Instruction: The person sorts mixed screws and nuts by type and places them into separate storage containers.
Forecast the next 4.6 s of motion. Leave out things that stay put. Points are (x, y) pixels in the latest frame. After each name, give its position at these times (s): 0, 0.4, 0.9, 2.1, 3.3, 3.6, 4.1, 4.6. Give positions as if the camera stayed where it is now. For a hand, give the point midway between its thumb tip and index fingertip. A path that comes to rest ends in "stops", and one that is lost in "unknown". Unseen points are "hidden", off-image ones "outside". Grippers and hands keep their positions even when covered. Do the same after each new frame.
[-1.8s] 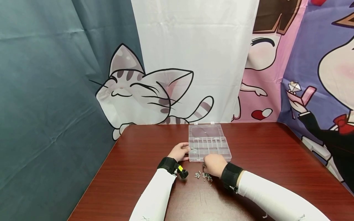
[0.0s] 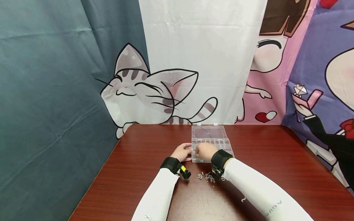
long silver screw: hidden hidden hidden hidden (214, 169) (214, 168) (204, 154) (196, 151)
right hand: (195, 156) (194, 155) (207, 161) (214, 166) (215, 169) (213, 168) (201, 156) (192, 153)

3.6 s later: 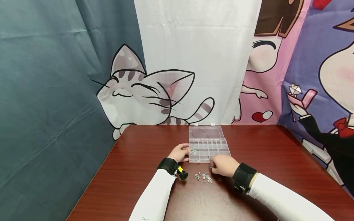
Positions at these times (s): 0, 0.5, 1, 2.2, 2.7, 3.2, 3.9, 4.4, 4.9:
long silver screw: (211, 168) (201, 154) (193, 152) hidden hidden hidden hidden hidden hidden
long silver screw: (206, 173) (206, 173) (206, 173) (206, 173) (206, 173) (206, 173) (206, 172) (205, 171) (202, 163)
right hand: (210, 168) (198, 156) (189, 154) (193, 157) (203, 167) (203, 171) (203, 173) (204, 173) (198, 165)

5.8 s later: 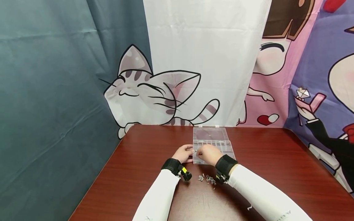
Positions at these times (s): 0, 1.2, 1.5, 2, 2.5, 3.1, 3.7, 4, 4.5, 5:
flat silver washer: (224, 181) (224, 181) (224, 181) (224, 181) (223, 181) (220, 173) (216, 164) (211, 150) stops
right hand: (193, 157) (200, 159) (210, 165) (220, 179) (221, 180) (222, 182) (212, 166) (207, 151) stops

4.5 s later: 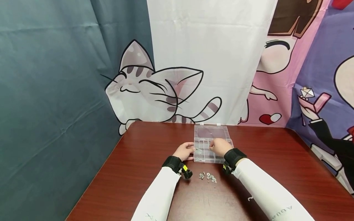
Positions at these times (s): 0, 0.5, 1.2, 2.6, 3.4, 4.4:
flat silver washer: (209, 174) (209, 174) (209, 174) (209, 174) (208, 173) (209, 161)
right hand: (206, 149) (206, 148) (216, 152) (205, 174) (204, 175) (205, 162)

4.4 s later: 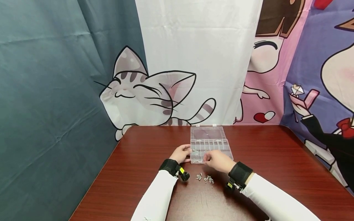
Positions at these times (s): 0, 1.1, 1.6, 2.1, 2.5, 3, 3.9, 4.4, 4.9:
flat silver washer: (205, 161) (205, 147) hidden hidden hidden hidden hidden hidden hidden
flat silver washer: (209, 177) (209, 177) (209, 177) (209, 177) (209, 177) (209, 177) (209, 173) (209, 158) (205, 154)
right hand: (201, 163) (201, 149) (201, 148) (206, 163) (206, 176) (205, 177) (206, 174) (204, 160) (202, 156)

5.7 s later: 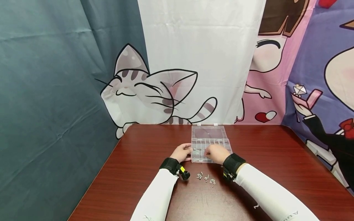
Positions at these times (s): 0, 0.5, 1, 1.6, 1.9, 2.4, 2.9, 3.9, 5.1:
flat silver washer: (206, 178) (206, 178) (206, 178) (206, 178) (206, 178) (204, 177) (206, 168) (210, 152) (207, 154)
right hand: (202, 157) (201, 156) (205, 166) (204, 176) (202, 177) (201, 177) (202, 177) (206, 153) (204, 157)

